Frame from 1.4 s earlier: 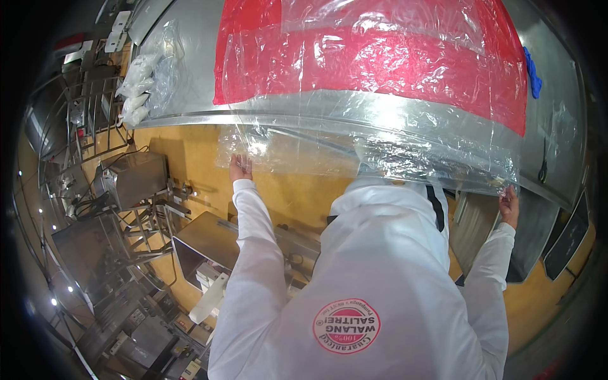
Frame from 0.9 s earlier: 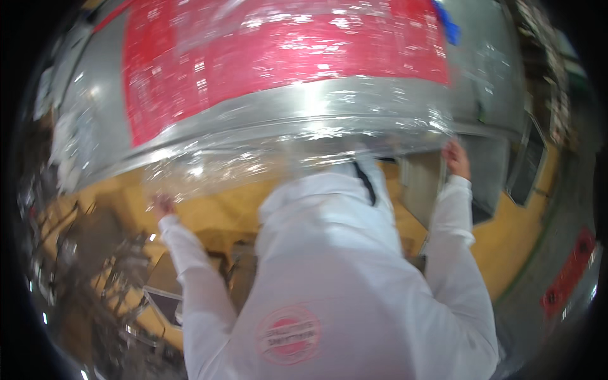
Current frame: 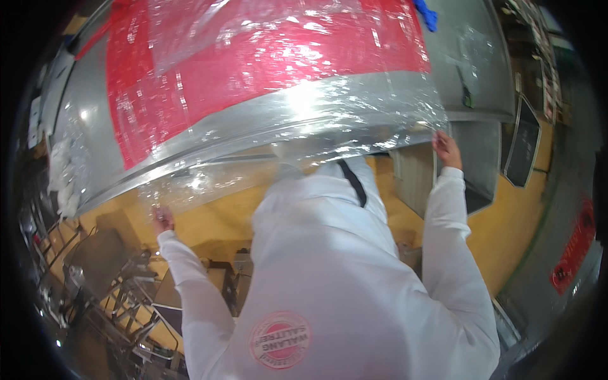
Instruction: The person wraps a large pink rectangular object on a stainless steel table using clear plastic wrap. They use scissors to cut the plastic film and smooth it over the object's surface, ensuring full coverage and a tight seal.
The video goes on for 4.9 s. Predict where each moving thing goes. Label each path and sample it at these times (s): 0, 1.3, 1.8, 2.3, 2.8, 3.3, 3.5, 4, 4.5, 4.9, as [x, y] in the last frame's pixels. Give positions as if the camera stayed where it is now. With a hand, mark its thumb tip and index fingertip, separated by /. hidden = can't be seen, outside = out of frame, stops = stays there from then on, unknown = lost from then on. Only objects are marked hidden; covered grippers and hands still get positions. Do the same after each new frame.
clear plastic sheet: [280, 95] [261, 100] [260, 102] [258, 102] [275, 98] [309, 91] [326, 98] [337, 104] [328, 107] [303, 109]
left hand: [154, 206]/[157, 210] [144, 205]/[149, 213] [143, 211]/[146, 214] [145, 215]/[150, 213] [242, 166]/[247, 163] [400, 152]/[400, 140] [430, 149]/[427, 140] [384, 146]/[383, 141] [338, 154]/[337, 148] [292, 168]/[290, 165]

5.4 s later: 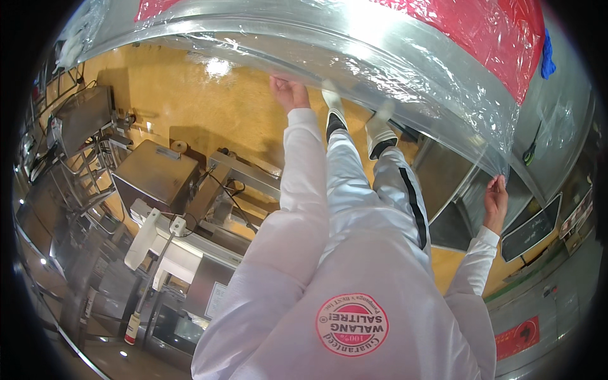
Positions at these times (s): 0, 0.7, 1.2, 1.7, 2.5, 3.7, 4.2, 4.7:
clear plastic sheet: [366, 33] [349, 29] [329, 20] [334, 23] [314, 20] [204, 32] stops
left hand: [276, 76]/[274, 68] [197, 74]/[200, 69] [165, 80]/[168, 77] [164, 96]/[158, 96] [138, 95]/[142, 94] [142, 97]/[147, 97] stops
right hand: [500, 178]/[500, 176] [505, 179]/[504, 178] [515, 178]/[513, 177] [512, 185]/[511, 183] [329, 98]/[307, 99] [160, 94]/[157, 92] [155, 103]/[154, 101] [200, 93]/[199, 88]

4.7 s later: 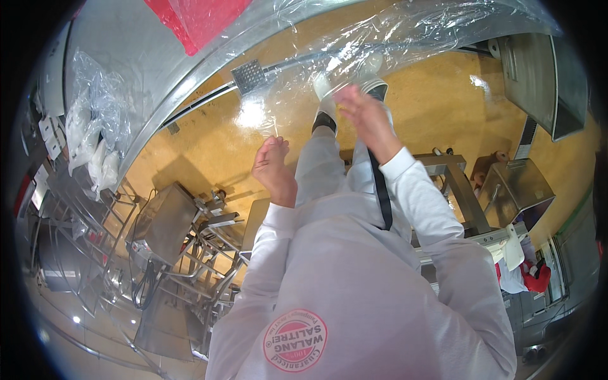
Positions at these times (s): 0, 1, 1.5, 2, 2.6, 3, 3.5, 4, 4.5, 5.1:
clear plastic sheet: [318, 24] [318, 20] [323, 19] [320, 15] [315, 16] [321, 10] [329, 3] outside outside outside
left hand: [271, 142]/[273, 140] [272, 141]/[273, 137] [264, 141]/[266, 138] [265, 143]/[266, 136] [273, 142]/[274, 136] [261, 142]/[265, 137] [381, 111]/[382, 101] [385, 76]/[389, 71] [372, 80]/[381, 77] [377, 86]/[379, 91]
right hand: [358, 89]/[344, 89] [319, 109]/[306, 111] [416, 74]/[401, 69] [258, 142]/[251, 141] [320, 107]/[306, 106] [373, 72]/[359, 69] [400, 79]/[388, 73] [404, 75]/[391, 71] [399, 77]/[386, 73] [411, 62]/[397, 59]

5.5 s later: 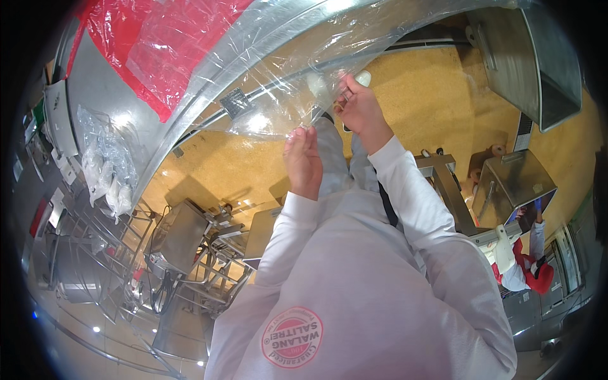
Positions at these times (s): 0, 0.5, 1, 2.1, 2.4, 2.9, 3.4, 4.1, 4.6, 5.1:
clear plastic sheet: [266, 38] [269, 40] [273, 35] [306, 14] [311, 13] outside [314, 4] [304, 19] [307, 16] [316, 10]
left hand: [298, 131]/[300, 133] [296, 134]/[297, 133] [286, 138]/[287, 139] [287, 138]/[286, 138] [286, 136]/[293, 126] [349, 69]/[363, 63] [353, 92]/[356, 92] [354, 97]/[346, 92] [361, 93]/[354, 89] [354, 96]/[344, 93]
right hand: [352, 74]/[342, 75] [309, 118]/[293, 124] [381, 67]/[352, 68] [376, 67]/[351, 71] [371, 70]/[348, 74] [387, 62]/[369, 61] [383, 84]/[371, 83] [375, 84]/[363, 82] [386, 65]/[371, 64] [405, 45]/[392, 40]

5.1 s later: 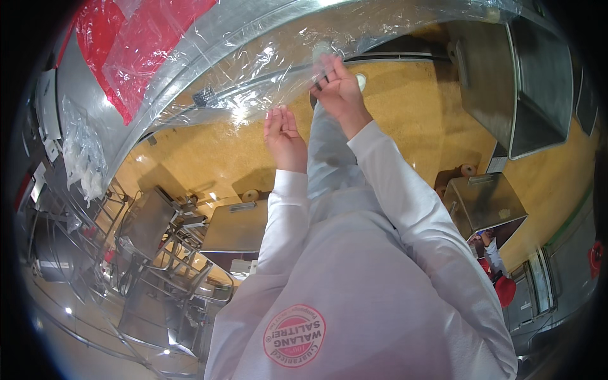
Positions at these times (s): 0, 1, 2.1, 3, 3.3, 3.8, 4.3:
clear plastic sheet: [247, 28] [260, 24] outside hidden hidden hidden hidden
left hand: [276, 114]/[271, 110] [216, 137]/[219, 131] [142, 164]/[143, 162] unknown
right hand: [336, 61]/[328, 55] [435, 34]/[422, 33] [501, 25]/[501, 29] unknown

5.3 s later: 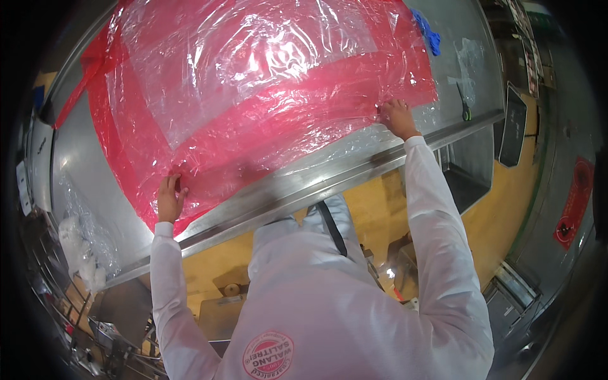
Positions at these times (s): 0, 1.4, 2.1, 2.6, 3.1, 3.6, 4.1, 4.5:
clear plastic sheet: [266, 71] [256, 97] [263, 96] stops
left hand: [185, 188]/[180, 183] [137, 171]/[135, 171] [265, 148]/[250, 129] [200, 164]/[183, 146] [169, 172]/[153, 160] [166, 172]/[149, 162] [317, 135]/[300, 115] [220, 153]/[194, 146]
right hand: [382, 118]/[383, 108] [425, 101]/[430, 96] [284, 147]/[289, 121] [359, 121]/[365, 100] [401, 108]/[410, 93] [445, 105]/[455, 102] [334, 127]/[344, 104] [369, 116]/[381, 98]

